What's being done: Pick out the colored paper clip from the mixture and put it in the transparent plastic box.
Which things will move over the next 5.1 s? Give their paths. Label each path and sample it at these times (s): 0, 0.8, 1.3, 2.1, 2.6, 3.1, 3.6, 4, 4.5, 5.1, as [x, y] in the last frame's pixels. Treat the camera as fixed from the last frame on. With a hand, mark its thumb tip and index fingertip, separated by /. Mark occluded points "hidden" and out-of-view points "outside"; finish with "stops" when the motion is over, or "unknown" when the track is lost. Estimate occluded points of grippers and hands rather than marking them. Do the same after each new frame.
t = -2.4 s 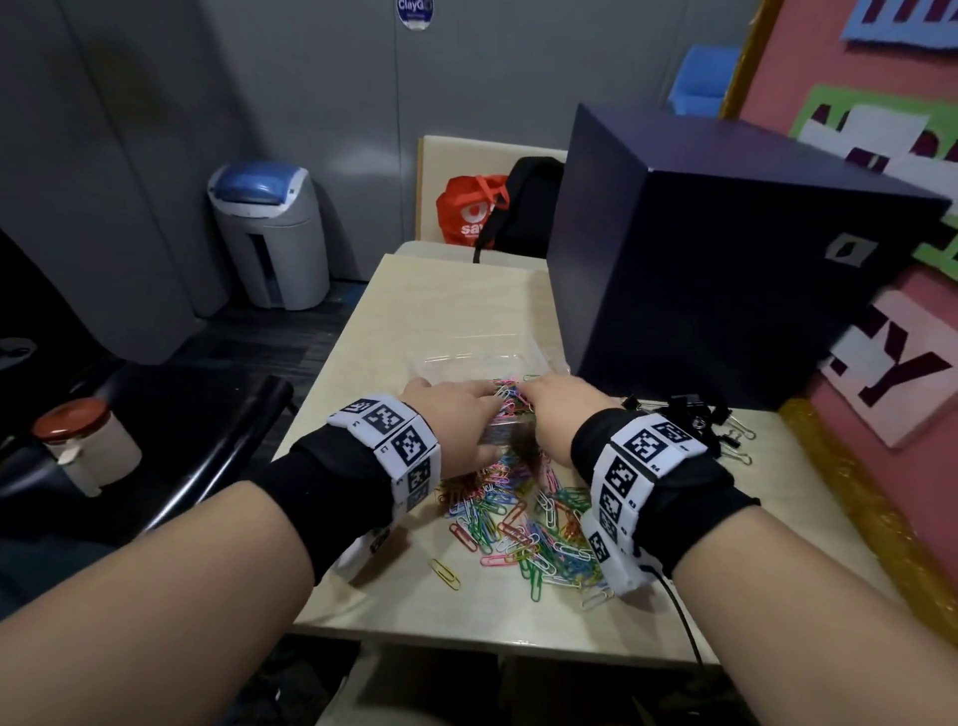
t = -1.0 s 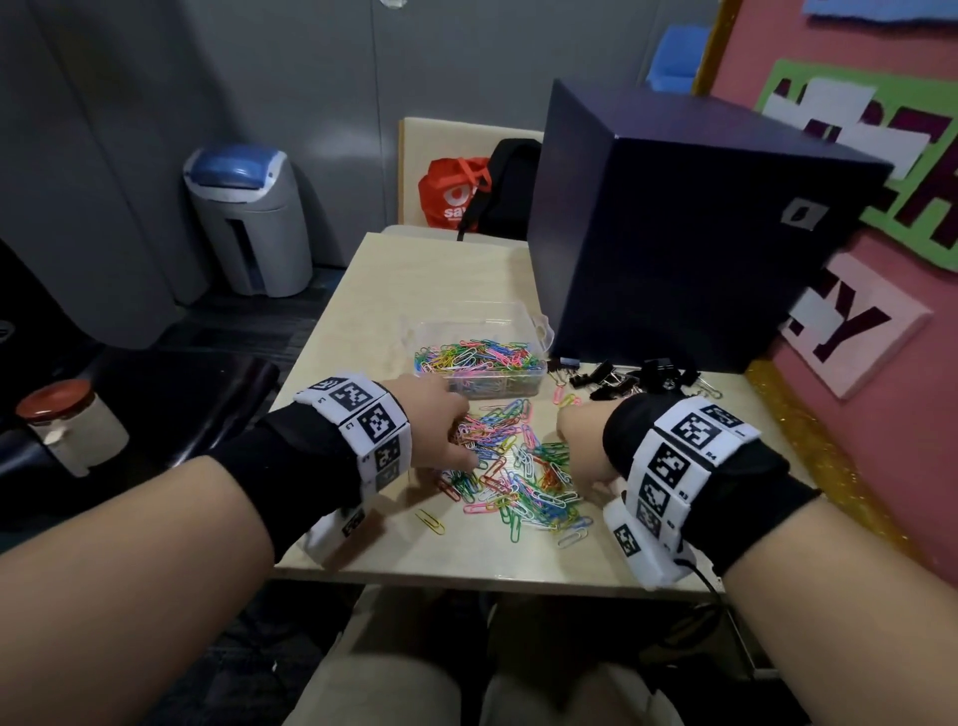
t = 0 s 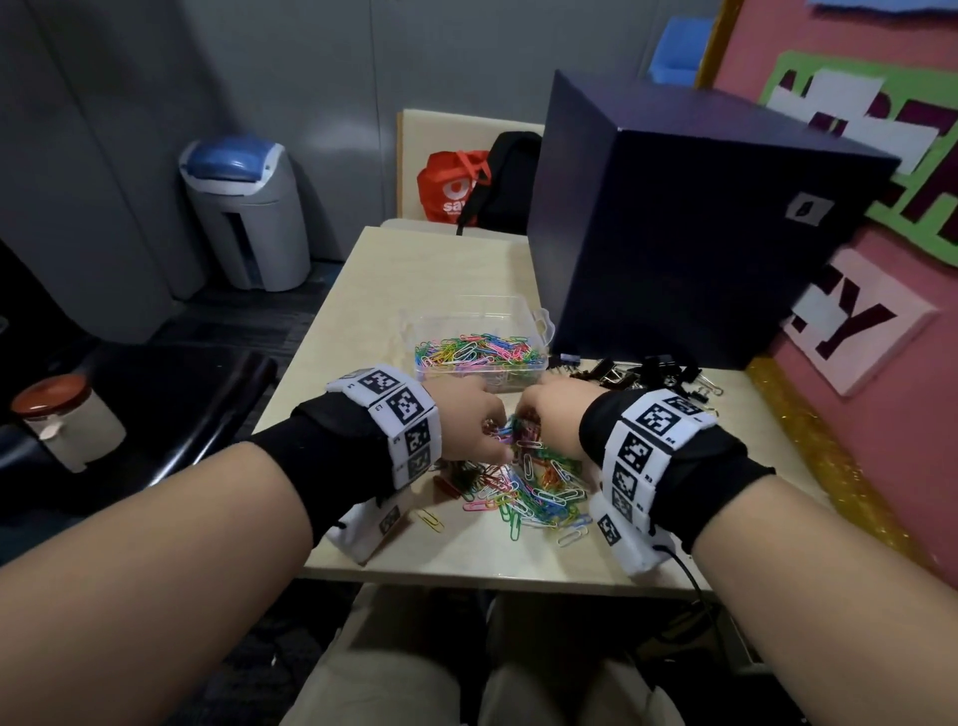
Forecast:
bunch of colored paper clips: [516, 472] [497, 450] [493, 432] [477, 339] [490, 423] [491, 413] [480, 321] [479, 327] stops
left hand: [513, 454]/[498, 417] [466, 473]/[462, 409] [468, 444]/[454, 415] [467, 334]/[461, 312] [462, 472]/[464, 408] [464, 432]/[457, 415] [468, 340]/[460, 330] [466, 370]/[476, 360] [467, 383]/[454, 369] [480, 401]/[462, 336]
right hand: [538, 424]/[522, 412] [526, 468]/[541, 425] [518, 431]/[510, 408] [494, 332]/[493, 308] [507, 428]/[523, 405] [518, 416]/[508, 398] [494, 332]/[495, 319] [529, 353]/[495, 356] [530, 363]/[511, 363] [493, 353]/[497, 349]

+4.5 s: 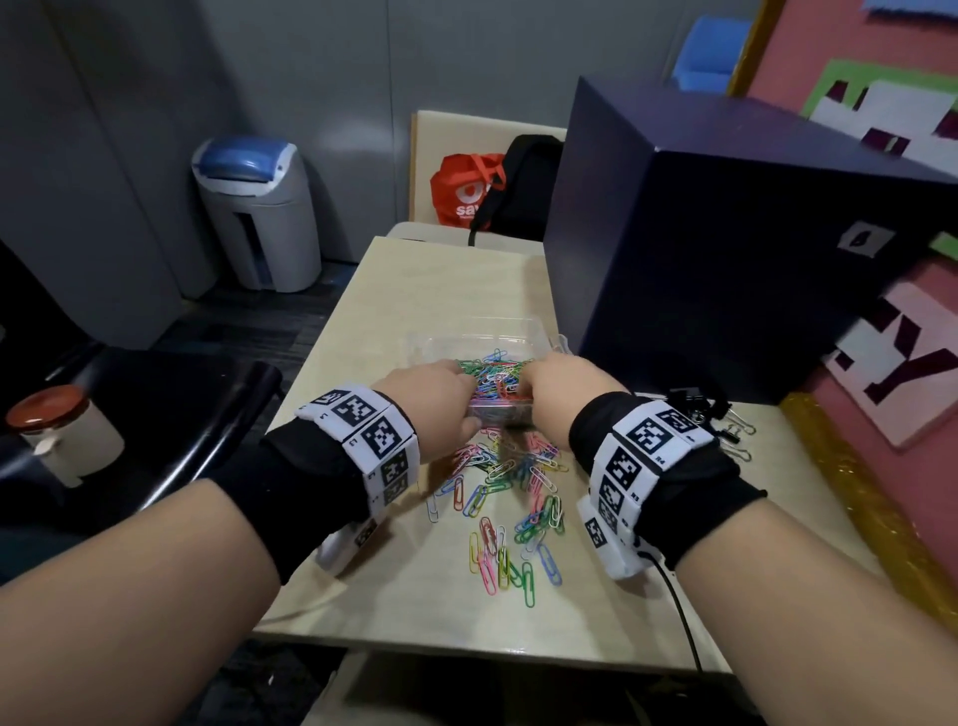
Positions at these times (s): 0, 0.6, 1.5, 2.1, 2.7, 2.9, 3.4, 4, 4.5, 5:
bunch of colored paper clips: [494, 380] [494, 380] [494, 380] [494, 380] [504, 479] [504, 491] [499, 484] [515, 415] [490, 359] [496, 456]
left hand: [478, 419]/[464, 401] [492, 440]/[474, 365] [486, 455]/[455, 371] [491, 446]/[466, 380] [480, 495]/[472, 434] [446, 542]/[464, 453] [476, 485]/[463, 461] [473, 395]/[464, 393] [455, 384]/[455, 371] [477, 468]/[461, 444]
right hand: [547, 399]/[526, 395] [507, 386]/[511, 380] [468, 397]/[497, 370] [578, 406]/[576, 379] [544, 453]/[510, 430] [533, 531]/[538, 462] [503, 510]/[505, 455] [517, 417]/[518, 410] [501, 358]/[504, 334] [488, 471]/[541, 460]

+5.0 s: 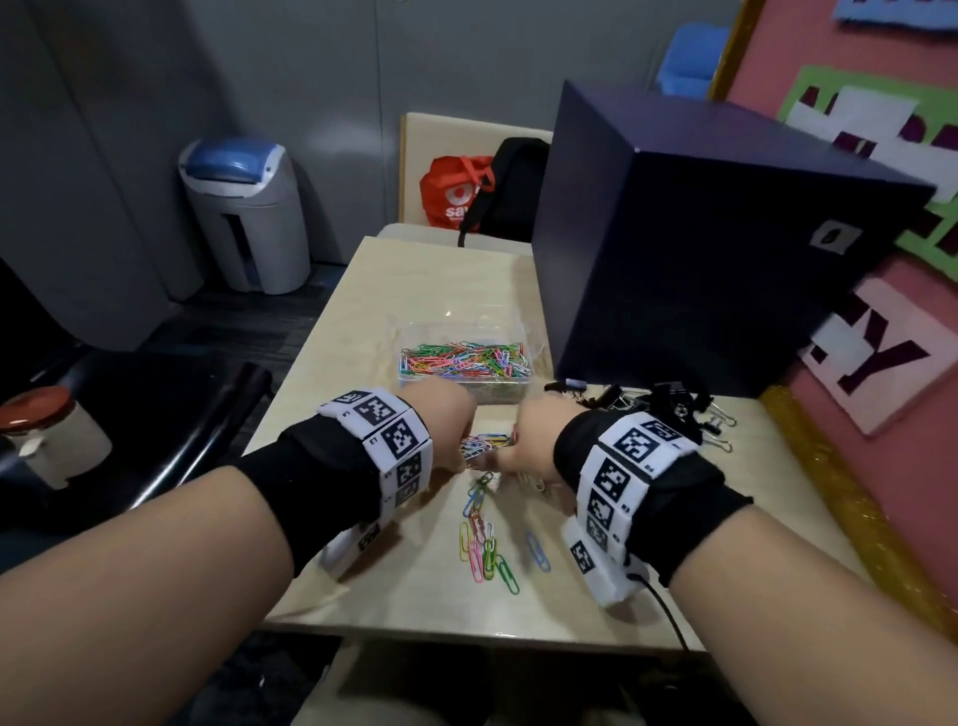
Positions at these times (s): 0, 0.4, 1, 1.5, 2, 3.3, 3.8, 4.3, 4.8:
bunch of colored paper clips: [485, 446] [471, 453] [480, 457] [479, 389] stops
left hand: [466, 461]/[451, 438] [431, 432]/[420, 444] [424, 363]/[425, 367] [417, 393]/[437, 395] [424, 455]/[400, 450] [431, 352]/[432, 351] [458, 481]/[446, 466] [456, 456]/[441, 461] [460, 362]/[447, 361]
right hand: [477, 463]/[530, 452] [502, 436]/[489, 424] [514, 432]/[509, 428] [513, 395]/[509, 393] [546, 401]/[544, 407] [512, 362]/[500, 358] [516, 502]/[522, 451] [532, 435]/[540, 456] [519, 375]/[510, 372]

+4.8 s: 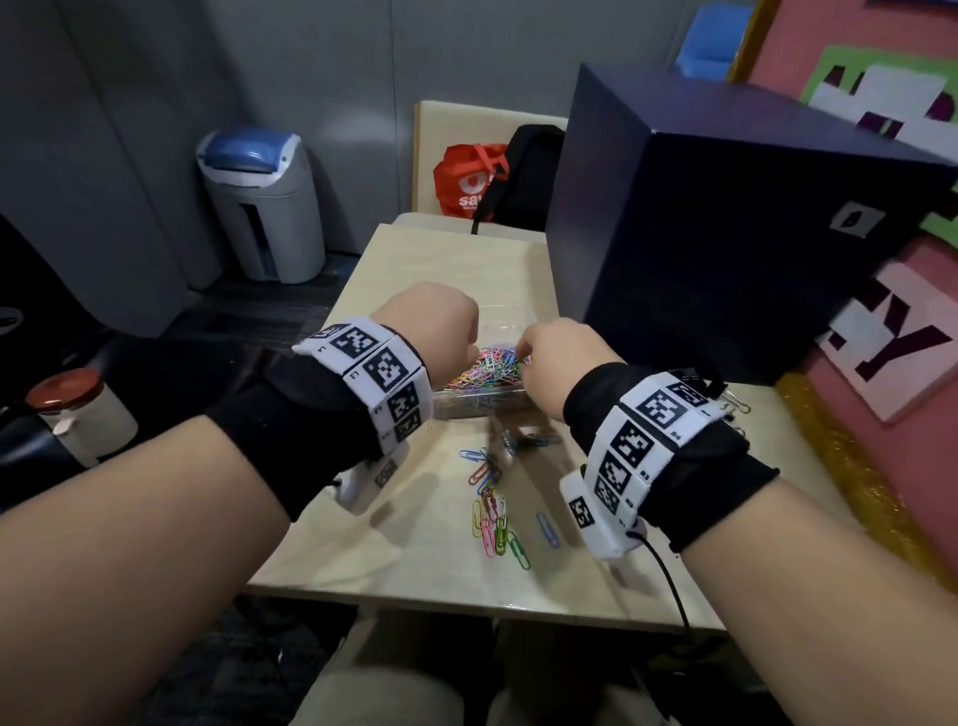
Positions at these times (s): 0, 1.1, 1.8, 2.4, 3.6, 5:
left hand: [474, 344]/[461, 344] [479, 448]/[469, 447] [473, 435]/[459, 434] [465, 444]/[446, 445] [495, 521]/[500, 483] [464, 383]/[459, 393]
right hand: [532, 358]/[523, 356] [539, 421]/[534, 426] [503, 460]/[556, 461] [531, 442]/[552, 456] [549, 542]/[540, 464] [528, 402]/[526, 408]

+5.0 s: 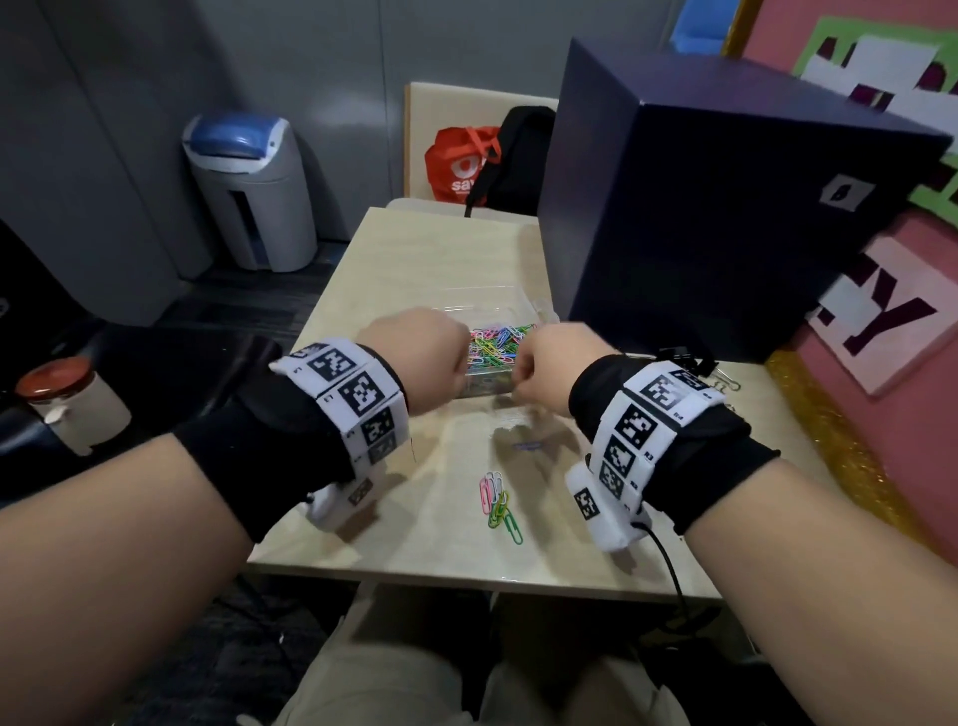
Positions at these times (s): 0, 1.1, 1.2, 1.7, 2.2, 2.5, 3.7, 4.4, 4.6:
transparent plastic box: [479, 343] [479, 343] [479, 343] [479, 343] [479, 343] [479, 343] [479, 343] [483, 345] [489, 370]
green paper clip: [498, 509] [498, 509] [498, 509] [498, 509] [498, 509] [497, 497] [545, 453] hidden hidden
green paper clip: [512, 525] [512, 525] [512, 525] [512, 525] [512, 525] [512, 525] [516, 501] hidden hidden
left hand: [455, 362]/[450, 372] [454, 432]/[445, 434] [454, 430]/[444, 432] [467, 381]/[460, 381] [488, 413]/[495, 409] [481, 478]/[486, 470] [499, 476]/[496, 478] [455, 360]/[448, 369] [480, 395]/[478, 398]
right hand: [519, 381]/[518, 387] [501, 514]/[529, 484] [503, 490]/[502, 469] [515, 395]/[511, 401] [532, 407]/[535, 407] [519, 474]/[529, 462] [548, 448]/[570, 448] [544, 422]/[567, 433] [526, 366]/[529, 371]

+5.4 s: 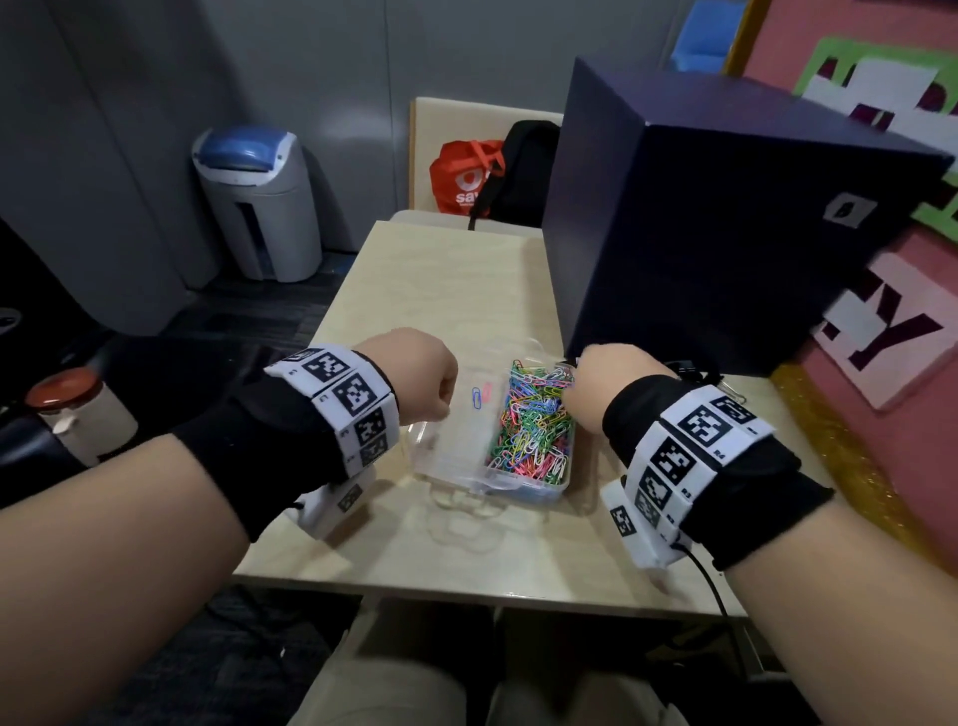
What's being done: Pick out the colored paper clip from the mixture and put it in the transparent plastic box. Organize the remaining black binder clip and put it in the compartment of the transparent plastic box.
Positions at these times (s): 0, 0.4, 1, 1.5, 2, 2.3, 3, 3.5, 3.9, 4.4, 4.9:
transparent plastic box: [495, 427] [498, 421] [495, 423] [499, 426] [503, 406] [496, 401] [488, 413] [487, 398] [467, 359] [462, 348] [462, 348]
bunch of black binder clips: [695, 374] [695, 374] [695, 374] [695, 374] [695, 374] [695, 374] [695, 374] [617, 379] [594, 399] [620, 422] [593, 423]
left hand: [445, 400]/[443, 401] [476, 394]/[499, 390] [456, 405]/[446, 397] [521, 377]/[517, 363] [466, 405]/[459, 405] [450, 450]/[462, 421] [465, 461]/[457, 443] [475, 447]/[454, 431] [489, 400]/[456, 396] [549, 434]/[565, 414] [523, 435]/[523, 420]
right hand: [573, 381]/[577, 385] [580, 394]/[585, 403] [571, 393]/[585, 405] [578, 388]/[587, 409] [582, 394]/[586, 400] [568, 376]/[526, 352] [514, 404]/[505, 402] [618, 386]/[628, 361] [581, 421]/[577, 383] [584, 444]/[607, 403] [572, 444]/[573, 440]

